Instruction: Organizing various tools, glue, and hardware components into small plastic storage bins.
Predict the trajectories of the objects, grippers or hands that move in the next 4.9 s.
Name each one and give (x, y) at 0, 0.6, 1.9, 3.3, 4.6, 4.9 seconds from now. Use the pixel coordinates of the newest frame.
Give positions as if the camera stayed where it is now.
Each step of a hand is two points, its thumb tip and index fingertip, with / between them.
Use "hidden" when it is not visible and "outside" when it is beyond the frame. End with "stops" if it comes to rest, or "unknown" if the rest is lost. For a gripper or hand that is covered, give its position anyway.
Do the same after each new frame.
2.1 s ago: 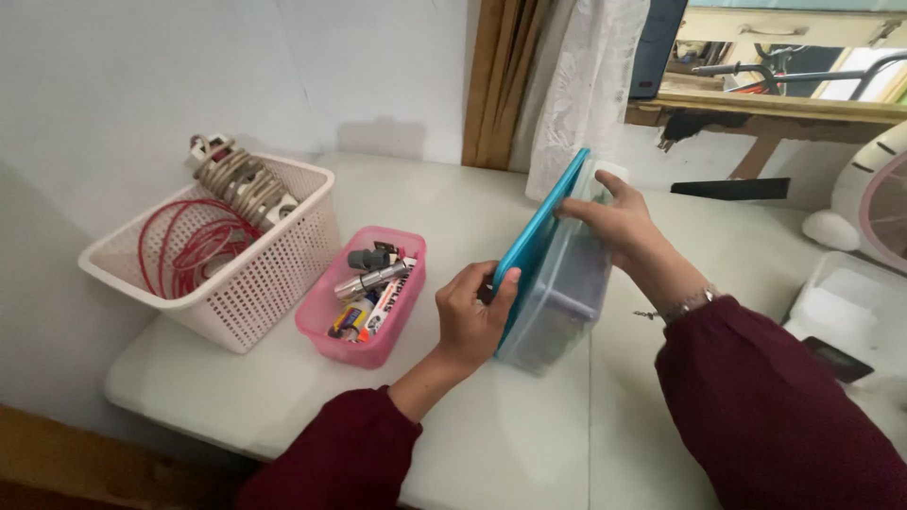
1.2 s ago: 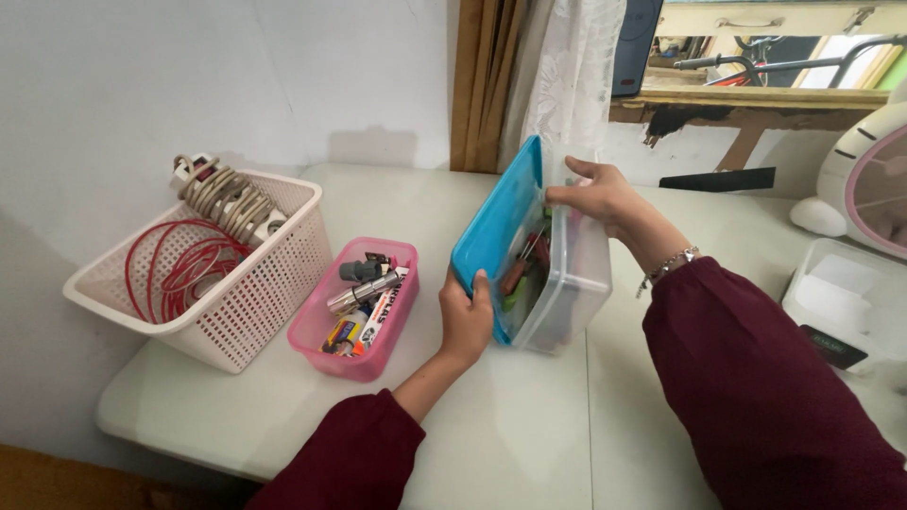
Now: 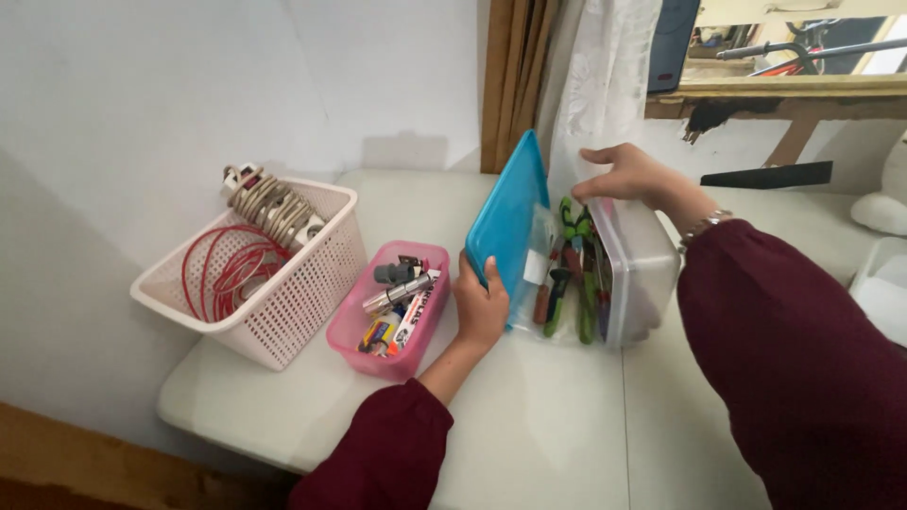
blue plastic lid: (509, 220) (511, 231) (562, 259) (516, 204) (658, 368) (693, 440)
large clear plastic container: (631, 266) (594, 240) (877, 261) (687, 436) (782, 409) (680, 438)
bunch of hand tools: (574, 276) (669, 264) stops
left hand: (492, 257)/(483, 247) (516, 282)/(489, 246) (660, 323)/(568, 282) (475, 253)/(481, 246) (532, 271)/(551, 277) (566, 304)/(606, 326)
right hand: (581, 192)/(585, 154) (548, 218)/(549, 166) outside (843, 494)/outside outside outside

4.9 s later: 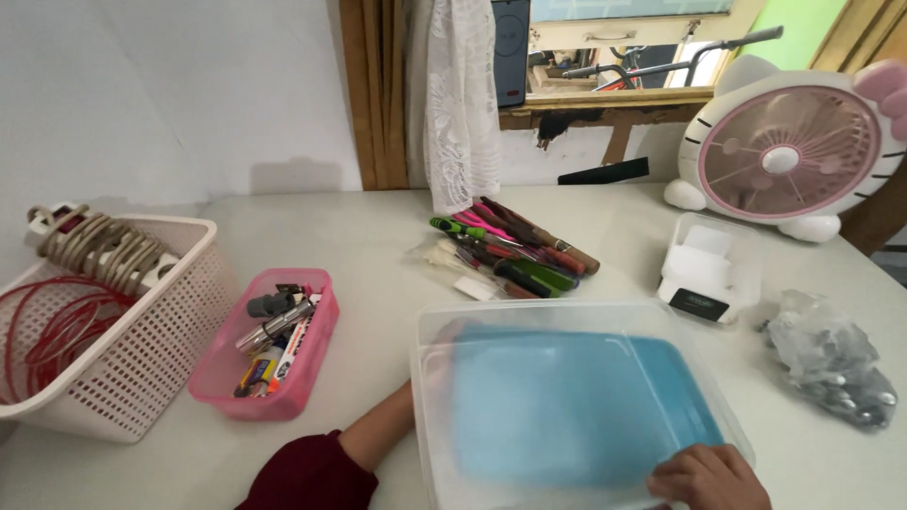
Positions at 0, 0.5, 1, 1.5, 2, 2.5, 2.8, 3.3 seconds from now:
blue plastic lid: (574, 407) (547, 391) stops
large clear plastic container: (574, 408) (586, 391) (563, 390) (552, 373) stops
bag of white cable ties: (461, 272) (461, 272) (461, 272) (461, 272) (461, 272) (461, 237) (460, 235) (463, 247)
left hand: (454, 303)/(494, 317) (450, 293)/(471, 327) (449, 318)/(447, 318) (420, 296)/(415, 292) (439, 290)/(441, 244) (454, 289)/(452, 281) (459, 296)/(454, 282) (471, 304)/(450, 293)
right hand: (660, 493)/(654, 482) (645, 493)/(654, 460) (694, 411)/(703, 365) (638, 293)/(647, 276) (553, 252)/(558, 237) (567, 242)/(550, 228) (556, 238)/(547, 211) (539, 230)/(526, 219)

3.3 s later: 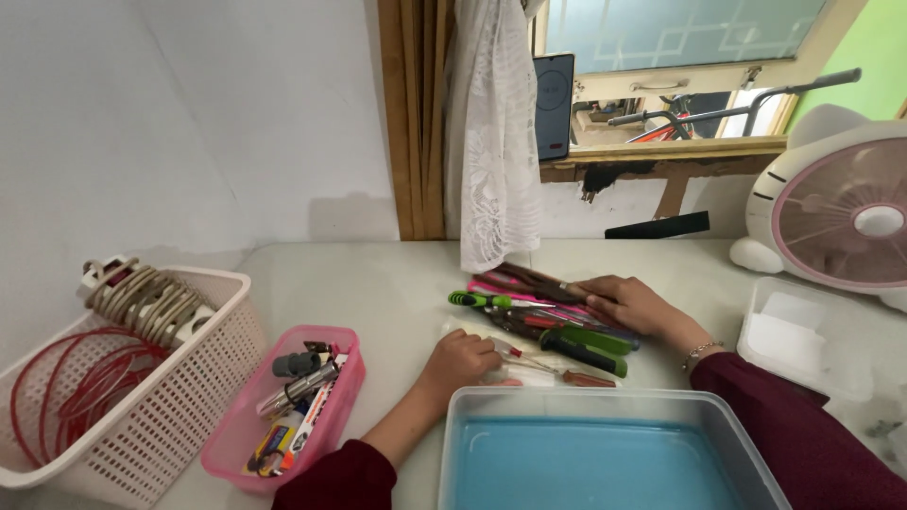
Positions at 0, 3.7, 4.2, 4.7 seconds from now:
blue plastic lid: (588, 475) (588, 475) (588, 475) (544, 489)
large clear plastic container: (599, 460) (599, 460) (599, 460) (550, 478)
left hand: (515, 383)/(491, 369) outside/(263, 413) (312, 462)/(245, 386) (299, 447)/(240, 455)
right hand: (589, 299)/(574, 285) (866, 448)/(811, 403) outside outside

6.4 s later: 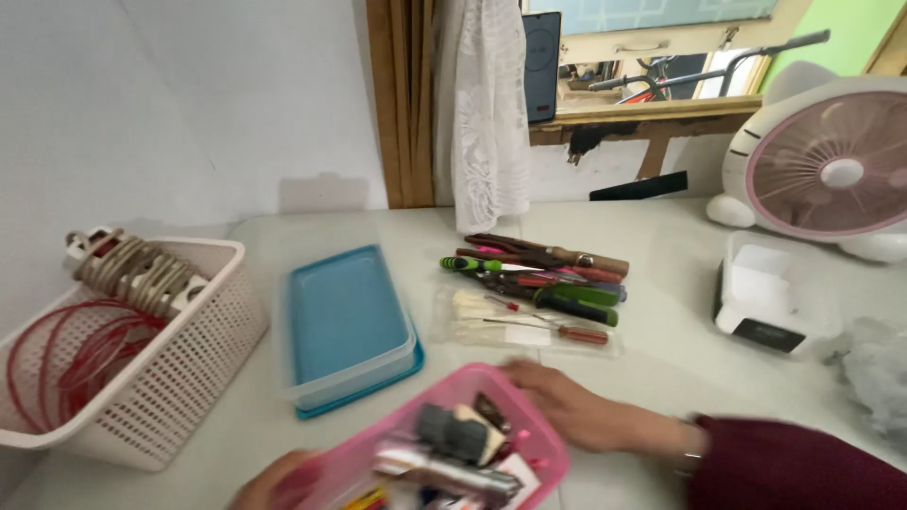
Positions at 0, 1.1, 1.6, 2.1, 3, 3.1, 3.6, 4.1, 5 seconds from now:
pink plastic bin: (425, 453) (691, 307) (663, 329) (640, 356) (625, 337) (626, 340) (631, 345) (639, 345) (723, 271)
white and orange glue box: (510, 482) (678, 331) (662, 355) hidden hidden hidden hidden hidden (695, 329)
glue bottle with yellow label: (366, 499) (642, 291) (620, 306) (603, 321) hidden hidden hidden hidden (579, 361)
silver metal cylinder: (446, 472) (704, 311) (679, 327) hidden hidden hidden hidden hidden hidden
grey pipe fitting: (452, 432) (740, 323) (714, 343) (694, 394) hidden hidden hidden (712, 474) (712, 474)
cream plug adapter: (479, 429) hidden (712, 315) (691, 349) hidden hidden hidden hidden (683, 390)
brass door latch: (490, 412) hidden (737, 330) (713, 354) hidden hidden hidden hidden (739, 422)
pink clothes peg: (522, 443) hidden hidden hidden hidden hidden hidden hidden (831, 390)
left hand: outside/(319, 486) outside (695, 508)/(688, 476) (675, 414)/(707, 365) (649, 400)/(670, 397) (651, 406)/(670, 404) (653, 424)/(687, 422) (640, 434)/(685, 441) (637, 407)/(686, 369)
right hand: (512, 407)/(483, 387) (779, 321)/(753, 288) (756, 341)/(726, 307) (715, 385)/(701, 303) (687, 420)/(693, 335) (686, 419)/(695, 334) (701, 411)/(708, 325) (711, 416)/(712, 336) (729, 357)/(832, 287)

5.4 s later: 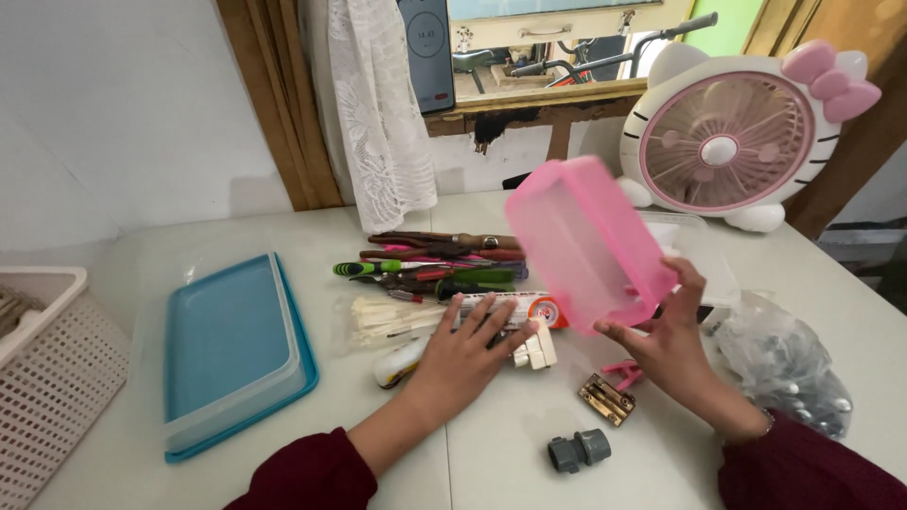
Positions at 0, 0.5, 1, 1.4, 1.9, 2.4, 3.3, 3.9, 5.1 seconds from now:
pink plastic bin: (588, 245) (590, 249) (611, 241) (616, 236) (637, 225) (598, 248) (598, 267) stops
glue bottle with yellow label: (401, 363) (397, 355) (393, 355) (347, 346) stops
cream plug adapter: (534, 346) (513, 333) (509, 350) (509, 349) (509, 349) (482, 334) (447, 322) (460, 332) (460, 332)
brass door latch: (607, 399) (607, 399) (607, 399) (607, 399) (620, 408) hidden hidden (506, 334) (508, 338)
pink clothes peg: (622, 374) (622, 374) (622, 374) (622, 374) (623, 368) (545, 327) (523, 322) (511, 320) (511, 320)
plastic bag of screws: (787, 366) (787, 366) (787, 366) (787, 366) (787, 366) (787, 366) (787, 366) (777, 374) (668, 401)
left hand: (495, 353)/(533, 321) (471, 348)/(505, 310) (484, 367)/(509, 327) (581, 470)/(610, 409) (640, 461)/(653, 411) (545, 374)/(556, 350) (529, 364)/(524, 337) (533, 415)/(525, 360) (570, 399)/(581, 354)
right hand: (600, 328)/(661, 262) (632, 299)/(668, 272) (701, 278)/(684, 261) (686, 281)/(665, 259) (682, 281)/(689, 262) (621, 306)/(659, 277) (630, 318)/(642, 319) (727, 369)/(734, 309) (646, 426)/(620, 335)

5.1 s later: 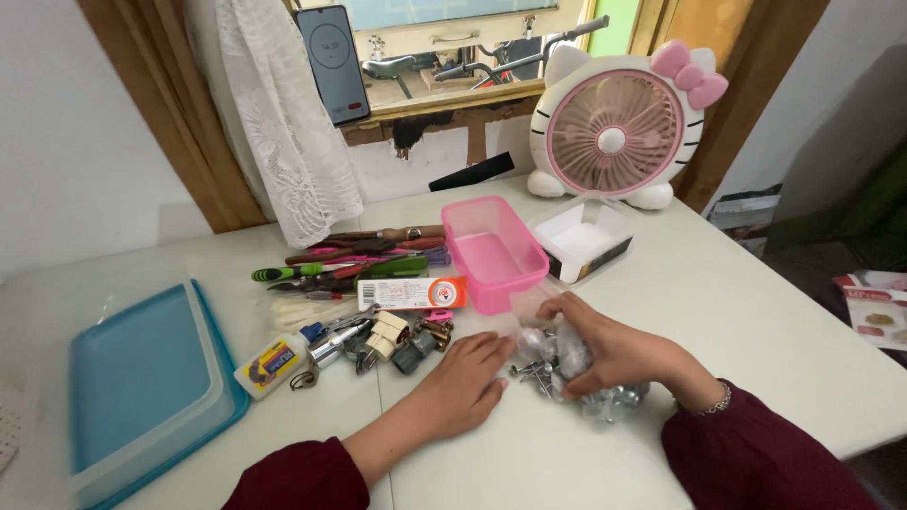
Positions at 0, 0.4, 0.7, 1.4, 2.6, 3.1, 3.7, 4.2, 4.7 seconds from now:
plastic bag of screws: (584, 371) (583, 371) (585, 370) (563, 377) (577, 354) (579, 355) (574, 354) (572, 353) (566, 352)
left hand: (500, 384)/(507, 340) (509, 398)/(503, 385) (510, 400)/(508, 385) (531, 372)/(542, 339) (555, 402)/(543, 376) (535, 374)/(535, 370) (512, 350)/(518, 353) (518, 357)/(521, 348) (515, 362)/(522, 354)
right hand: (567, 398)/(538, 317) (556, 379)/(543, 268) (567, 303)/(563, 286) (556, 439)/(534, 322) (556, 368)/(549, 325) (561, 369)/(551, 307) (552, 396)/(513, 381) (547, 392)/(537, 381) (553, 372)/(544, 355)

